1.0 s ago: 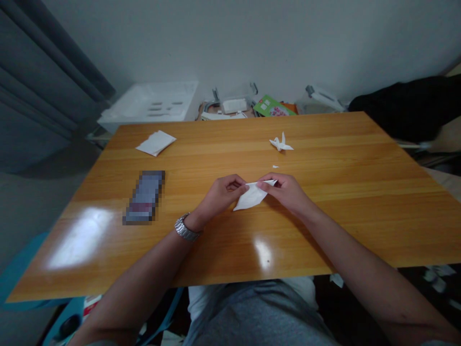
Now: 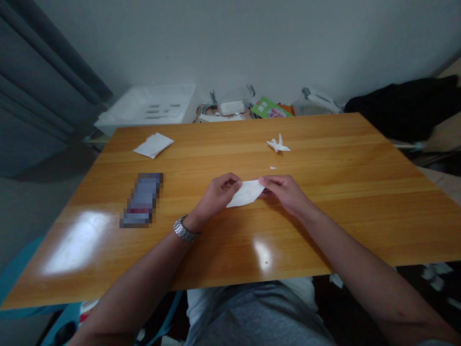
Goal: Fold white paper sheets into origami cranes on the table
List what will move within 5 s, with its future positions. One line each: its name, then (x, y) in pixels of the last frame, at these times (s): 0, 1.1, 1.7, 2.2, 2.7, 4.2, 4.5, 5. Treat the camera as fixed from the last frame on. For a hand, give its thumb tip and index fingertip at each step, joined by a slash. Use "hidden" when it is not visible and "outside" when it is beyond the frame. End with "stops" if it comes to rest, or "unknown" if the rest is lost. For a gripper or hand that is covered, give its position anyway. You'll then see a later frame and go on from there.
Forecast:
partly folded white origami paper: (248, 192) (249, 195) (252, 198) (250, 196) (251, 194) (255, 196) (254, 199) (254, 200)
left hand: (244, 184)/(241, 188) (239, 189)/(244, 187) (242, 189)/(246, 186) (237, 180)/(240, 179) (240, 182)/(241, 180) (239, 181)/(239, 190) (246, 191)/(245, 192) (250, 193)/(248, 197)
right hand: (259, 180)/(254, 186) (251, 189)/(253, 192) (251, 191)/(254, 200) (249, 190)/(252, 197) (250, 189)/(252, 195) (256, 190)/(260, 200) (256, 192)/(260, 201) (255, 193)/(254, 198)

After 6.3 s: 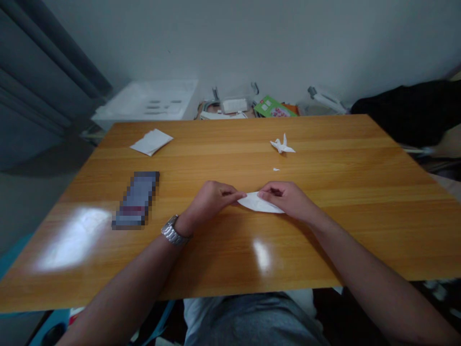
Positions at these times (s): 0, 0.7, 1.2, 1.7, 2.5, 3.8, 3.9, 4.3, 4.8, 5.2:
partly folded white origami paper: (258, 203) (262, 197) (256, 204) (252, 208) (250, 204) (250, 199) (250, 199) (254, 196) stops
left hand: (244, 195)/(237, 203) (231, 174)/(233, 183) (248, 196)/(247, 197) (253, 199)/(252, 200) (248, 194)/(246, 196) (246, 193)/(246, 191) (244, 192)/(245, 190) (247, 195)/(248, 190) (249, 191)/(247, 190) (248, 191)/(245, 180)
right hand: (259, 194)/(259, 199) (264, 188)/(265, 194) (257, 198)/(255, 199) (255, 199)/(253, 203) (261, 188)/(259, 187) (255, 195)/(251, 191) (255, 194)/(251, 188) (259, 192)/(254, 188) stops

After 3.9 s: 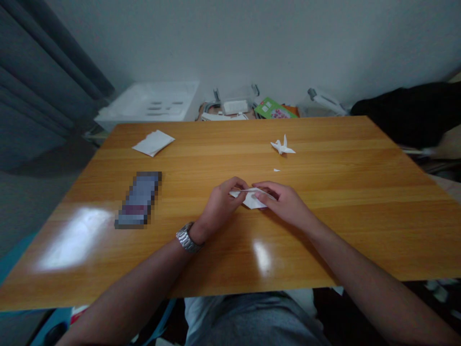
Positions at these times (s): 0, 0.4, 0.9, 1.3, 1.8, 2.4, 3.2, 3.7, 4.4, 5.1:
left hand: (245, 192)/(246, 191) (248, 195)/(249, 190) (250, 191)/(248, 190) (250, 191)/(247, 181) (251, 191)/(247, 193) (250, 188)/(246, 193) (249, 189)/(245, 192) (251, 191)/(246, 194) (247, 191)/(246, 194) (249, 195)/(249, 194)
right hand: (256, 194)/(252, 189) (260, 192)/(255, 188) (258, 194)/(255, 187) (259, 189)/(256, 190) (257, 191)/(256, 194) (261, 187)/(257, 191) (266, 182)/(254, 189) (260, 188)/(258, 195) (256, 194)/(255, 200) (253, 200)/(251, 206)

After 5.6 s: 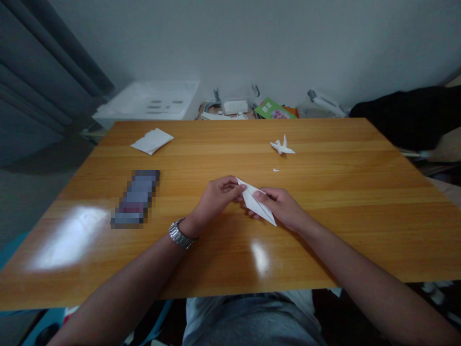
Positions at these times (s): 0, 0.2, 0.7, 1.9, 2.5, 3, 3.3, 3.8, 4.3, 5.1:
partly folded white origami paper: (254, 201) (253, 201) (254, 203) (250, 194) (250, 196) (243, 191) (246, 192) stops
left hand: (249, 188)/(244, 189) (250, 188)/(245, 190) (245, 184)/(248, 191) (244, 183)/(241, 186) (249, 194)/(248, 187) (242, 194)/(242, 185) (244, 196)/(243, 189) (239, 196)/(243, 190) (243, 205)/(249, 193) (248, 206)/(248, 200)
right hand: (254, 193)/(246, 200) (254, 193)/(247, 201) (254, 196)/(247, 205) (252, 203)/(247, 201) (262, 194)/(249, 187) (254, 198)/(245, 192) (252, 200)/(248, 191) (252, 199)/(252, 195) (256, 199)/(249, 200) (257, 204)/(250, 203)

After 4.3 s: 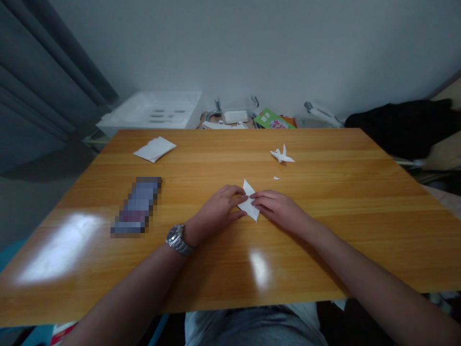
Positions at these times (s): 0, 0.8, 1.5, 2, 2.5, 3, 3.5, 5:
left hand: (245, 213)/(251, 201) (250, 214)/(250, 208) (249, 214)/(249, 207) (251, 215)/(251, 207) (245, 206)/(247, 204) (245, 199)/(245, 201) (246, 197)/(244, 201) (246, 189)/(250, 184)
right hand: (257, 207)/(251, 208) (259, 212)/(252, 210) (260, 214)/(250, 214) (260, 212)/(256, 214) (257, 208)/(253, 205) (256, 202)/(257, 204) (256, 195)/(258, 198) (255, 197)/(255, 192)

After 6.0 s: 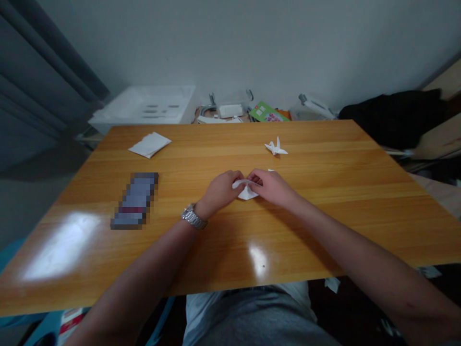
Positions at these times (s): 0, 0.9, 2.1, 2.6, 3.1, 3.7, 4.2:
right hand: (249, 185)/(248, 184) (254, 187)/(250, 184) (247, 190)/(244, 186) (250, 189)/(246, 188) (246, 189)/(246, 185) (249, 189)/(248, 190) (249, 191)/(247, 193)

